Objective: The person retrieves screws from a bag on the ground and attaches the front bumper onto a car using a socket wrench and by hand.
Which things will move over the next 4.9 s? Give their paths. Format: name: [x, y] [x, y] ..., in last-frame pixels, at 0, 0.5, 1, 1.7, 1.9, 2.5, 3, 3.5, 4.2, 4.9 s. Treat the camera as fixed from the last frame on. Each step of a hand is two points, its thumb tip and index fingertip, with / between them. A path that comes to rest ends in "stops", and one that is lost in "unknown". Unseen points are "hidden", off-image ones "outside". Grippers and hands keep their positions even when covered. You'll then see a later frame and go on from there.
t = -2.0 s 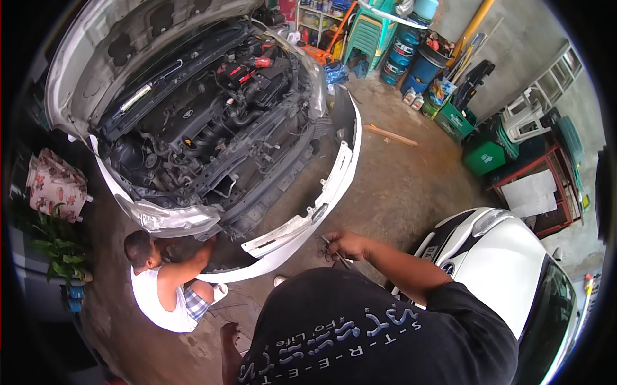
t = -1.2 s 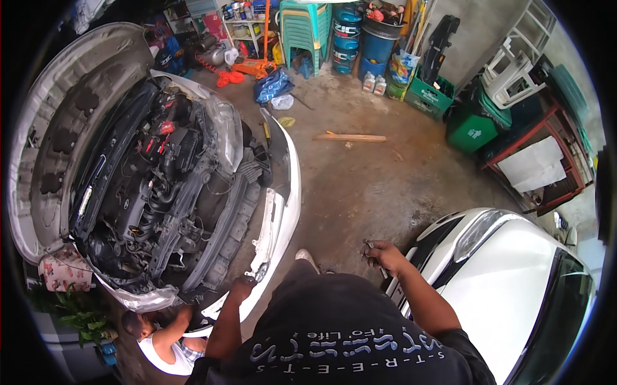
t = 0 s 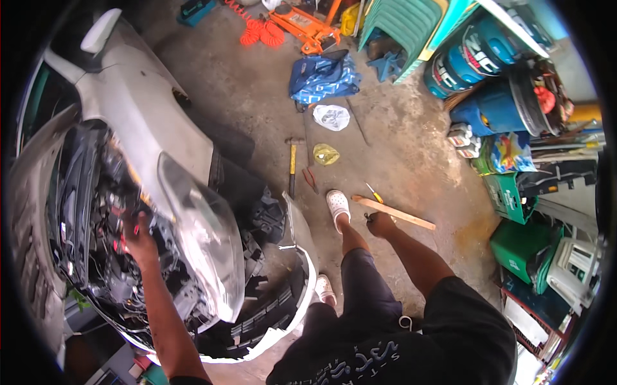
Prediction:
metal socket wrench: [370, 219] [340, 126] [326, 115] [333, 129] [336, 132] [333, 132] [336, 133] [328, 120] [329, 118] [324, 126]
left hand: [141, 213]/[131, 208] [136, 217]/[120, 220] [139, 215]/[127, 199] [134, 218]/[126, 209] [125, 221]/[120, 213] unknown
right hand: [369, 220]/[369, 220] [338, 129]/[338, 131] [325, 117]/[324, 113] [329, 125]/[331, 124] [329, 127]/[329, 126] [329, 125]/[328, 122] [331, 126]/[330, 123] [328, 120]/[329, 117] [328, 119]/[332, 116] [323, 127]/[323, 124]

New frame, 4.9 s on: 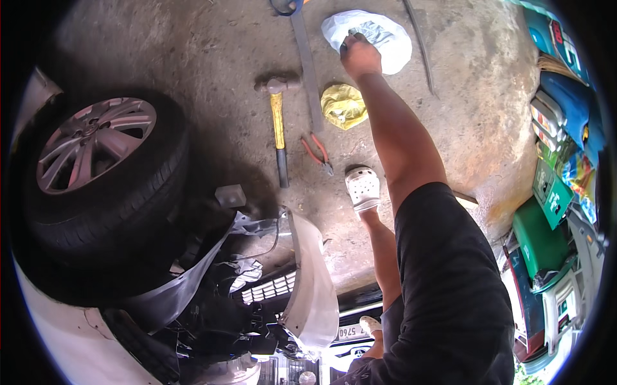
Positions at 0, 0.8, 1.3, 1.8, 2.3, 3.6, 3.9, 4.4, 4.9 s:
metal socket wrench: [349, 40] [371, 55] [376, 46] [411, 219] [391, 382] outside outside outside outside
right hand: [346, 43]/[346, 36] [363, 55]/[368, 47] [359, 40]/[368, 41] [393, 209]/[393, 208] [387, 383]/[383, 380] outside outside outside outside

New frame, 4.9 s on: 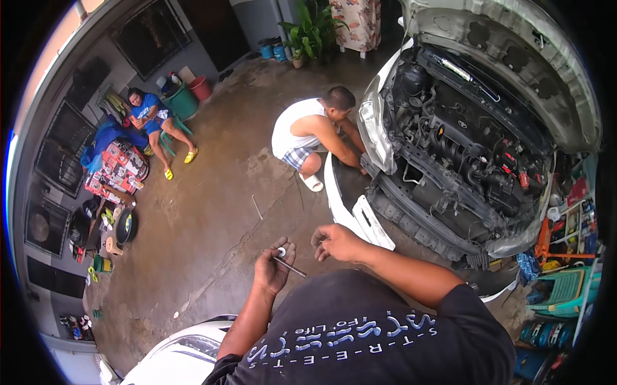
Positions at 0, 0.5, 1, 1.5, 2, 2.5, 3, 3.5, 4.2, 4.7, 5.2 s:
metal socket wrench: [288, 266] [264, 230] [234, 222] [214, 251] [219, 252] [219, 244] [195, 177] [197, 143] [204, 92] [236, 96] [256, 100]
screw with washer: [281, 252] [268, 220] hidden hidden hidden hidden hidden hidden hidden hidden hidden
left hand: [277, 247]/[285, 238] [267, 217]/[276, 212] [241, 207]/[246, 208] [222, 238]/[226, 240] [228, 239]/[231, 242] [229, 233]/[233, 236] [198, 167]/[204, 163] unknown
right hand: [323, 242]/[315, 243] [376, 252]/[374, 252] [368, 294]/[369, 294] [355, 274]/[356, 275] [355, 275]/[357, 276] [353, 289]/[354, 289] [355, 291]/[355, 291] [346, 280]/[347, 279] [332, 184]/[329, 184] [289, 200]/[289, 207] [292, 164]/[290, 166]

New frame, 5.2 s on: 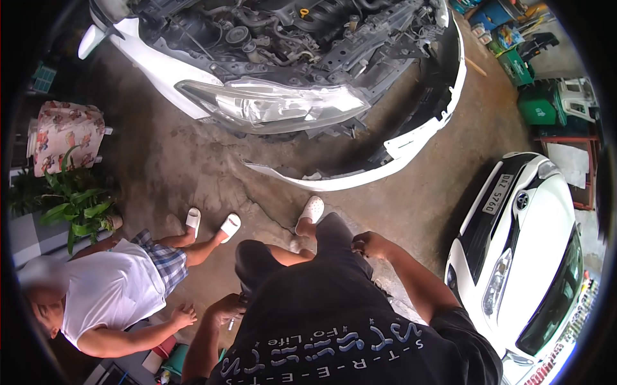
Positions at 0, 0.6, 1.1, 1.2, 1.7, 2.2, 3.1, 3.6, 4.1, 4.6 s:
metal socket wrench: [233, 318] [233, 227] [239, 164] [238, 165] [237, 174] [244, 180] [252, 188] [264, 150] [277, 159] [281, 159]
white front bumper: [429, 130] [333, 126] [295, 164] [296, 166] [308, 174] [333, 166] [327, 177] [311, 173] [330, 182] [334, 181]
left hand: [253, 300]/[254, 301] [234, 165]/[235, 169] [251, 166]/[249, 167] [250, 170]/[247, 170] [250, 184]/[246, 177] [248, 194]/[250, 185] [249, 200]/[250, 196] [273, 158]/[274, 159] [283, 164]/[281, 165] [284, 165]/[283, 164]
right hand: [354, 245]/[352, 247] [323, 154]/[325, 153] [331, 129]/[335, 128] [315, 134]/[319, 133] [287, 158]/[288, 156] [293, 159]/[298, 157] [282, 162]/[287, 162] [290, 160]/[291, 161] stops

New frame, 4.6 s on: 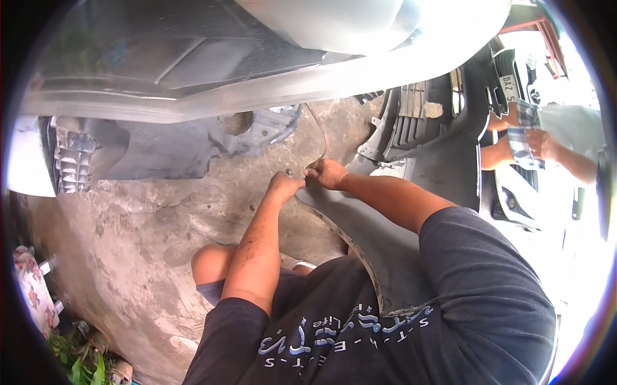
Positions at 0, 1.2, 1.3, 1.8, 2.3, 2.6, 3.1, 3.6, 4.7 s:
metal socket wrench: [288, 173] [284, 172] [284, 171] [286, 193] [274, 182] [278, 179] [276, 178] [270, 180] [274, 176]
screw with washer: hidden hidden hidden [288, 180] [281, 172] [283, 167] [284, 163] [288, 159] [293, 158]
thin bent metal support rod: [323, 142] [322, 137] [325, 137] [324, 137] [325, 132] [323, 131] [327, 128] [334, 124] [334, 102]
left hand: [303, 180]/[296, 180] [303, 182]/[291, 180] [300, 175]/[295, 180] [283, 170]/[293, 169] [283, 161]/[284, 158] [282, 154]/[289, 155] [283, 159]/[288, 155] [286, 156]/[284, 157] [292, 156]/[290, 154]
right hand: [306, 170]/[308, 172] [305, 176]/[306, 175] [308, 175]/[310, 175] [306, 176]/[307, 176] [308, 177]/[311, 174] [286, 167]/[287, 159] [288, 158]/[292, 154] [294, 157]/[298, 157] [297, 151]/[294, 150]

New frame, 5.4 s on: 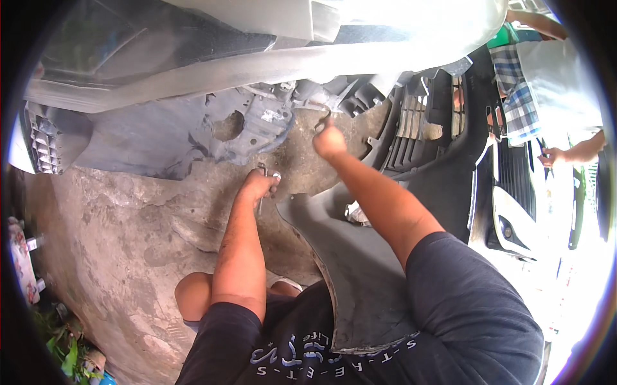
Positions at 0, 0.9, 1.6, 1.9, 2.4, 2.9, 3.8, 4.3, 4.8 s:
metal socket wrench: [261, 191] [271, 204] [281, 188] [273, 203] stops
screw with washer: [277, 176] [287, 191] [288, 193] [289, 192] [290, 193] [291, 191] [293, 191] stops
thin bent metal support rod: [327, 116] [312, 142] [320, 144] [317, 141] [312, 145] [314, 144] stops
left hand: [278, 176]/[277, 175] [286, 193]/[289, 191] [286, 190]/[282, 188] [286, 191]/[288, 190] [288, 192]/[292, 193] [288, 192]/[291, 190] [288, 191]/[294, 189] [292, 183]/[289, 189] [298, 186]/[294, 189]
right hand: [320, 131]/[323, 119] [307, 156]/[310, 161] [312, 147]/[318, 158] [310, 152]/[316, 161] [302, 171]/[300, 173] [308, 172]/[302, 174] [307, 171]/[302, 173] stops

